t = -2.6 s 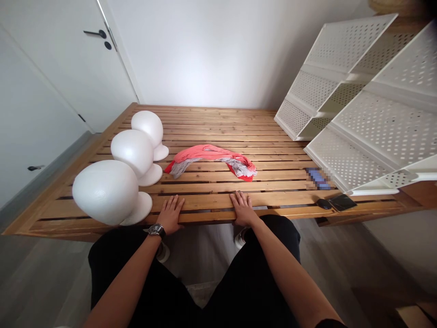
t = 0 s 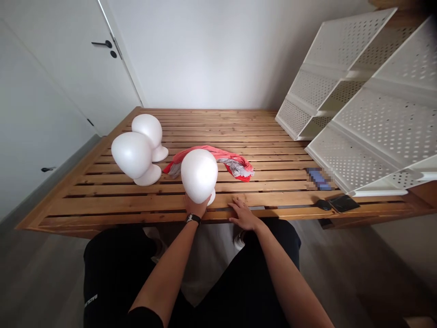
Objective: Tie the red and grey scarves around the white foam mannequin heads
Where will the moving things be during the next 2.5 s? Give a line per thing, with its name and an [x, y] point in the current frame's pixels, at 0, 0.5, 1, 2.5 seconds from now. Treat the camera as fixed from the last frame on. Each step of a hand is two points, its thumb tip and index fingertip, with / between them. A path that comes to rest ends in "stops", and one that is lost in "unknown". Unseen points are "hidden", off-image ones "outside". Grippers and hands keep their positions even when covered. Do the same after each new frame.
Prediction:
coral pink scarf: [213, 151] [213, 151] [209, 150] [239, 114]
left hand: [214, 199]/[202, 185] [173, 181]/[167, 173] [185, 149]/[181, 149] outside
right hand: [230, 219]/[228, 204] [231, 220]/[229, 204] [231, 218]/[228, 204] [191, 210]/[188, 185]

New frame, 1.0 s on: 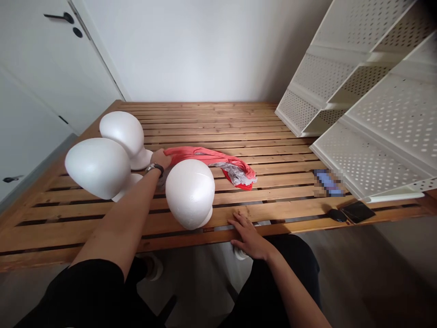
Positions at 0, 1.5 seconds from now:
coral pink scarf: [203, 155] [270, 132]

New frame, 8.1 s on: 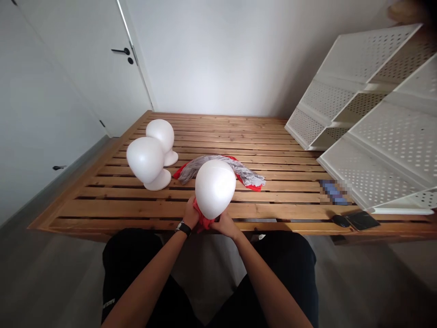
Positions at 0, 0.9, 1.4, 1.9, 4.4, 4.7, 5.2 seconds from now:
white foam mannequin head: [215, 189] [298, 139] [285, 140] stops
white foam mannequin head: [147, 161] [147, 161] [147, 161] [147, 161] [212, 180] stops
coral pink scarf: [205, 220] [273, 162] [271, 160] [271, 164] stops
left hand: [201, 201]/[203, 196] [259, 172]/[261, 157] [228, 210]/[234, 200] [227, 211]/[230, 199] [220, 201]/[203, 189] [219, 203]/[201, 191] [186, 181]/[181, 176]
right hand: [210, 224]/[210, 205] [274, 161]/[282, 155] [271, 158]/[279, 152] [277, 179]/[291, 173] [241, 239]/[239, 232] stops

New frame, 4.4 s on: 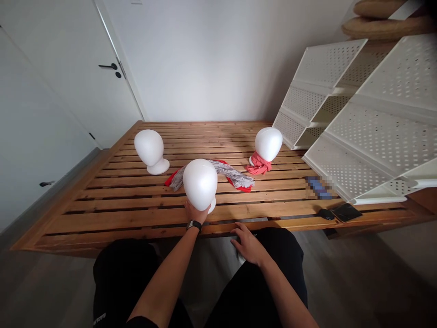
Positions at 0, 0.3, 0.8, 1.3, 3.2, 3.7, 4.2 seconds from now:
grey scarf: [222, 169] [222, 169] [219, 167] hidden [272, 132] [224, 82] [185, 147]
left hand: [211, 205]/[194, 194] [211, 206]/[192, 196] [178, 188]/[172, 183] unknown

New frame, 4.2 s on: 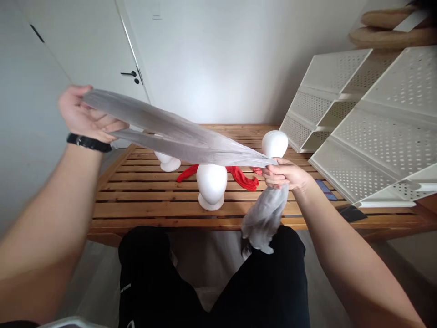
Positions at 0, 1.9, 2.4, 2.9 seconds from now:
grey scarf: [201, 146] [226, 209] [229, 208] [213, 217]
left hand: [85, 85]/[89, 100] [218, 211]/[219, 207] [217, 212]/[220, 209] [200, 214]/[199, 212]
right hand: [268, 166]/[274, 174] [209, 220]/[209, 212] [221, 216]/[219, 213] [231, 214]/[229, 211]

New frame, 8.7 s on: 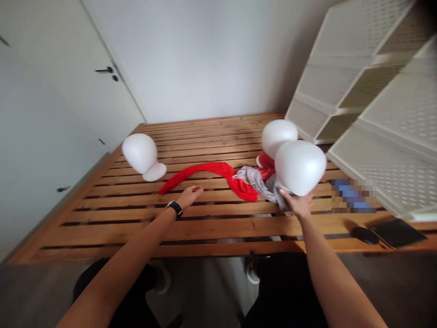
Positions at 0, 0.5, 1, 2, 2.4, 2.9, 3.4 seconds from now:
white foam mannequin head: [142, 155] [137, 153] [132, 151] [195, 190] stops
bright red scarf: [215, 169] [215, 169] [215, 169] [215, 169] [224, 171] [222, 171] [210, 130]

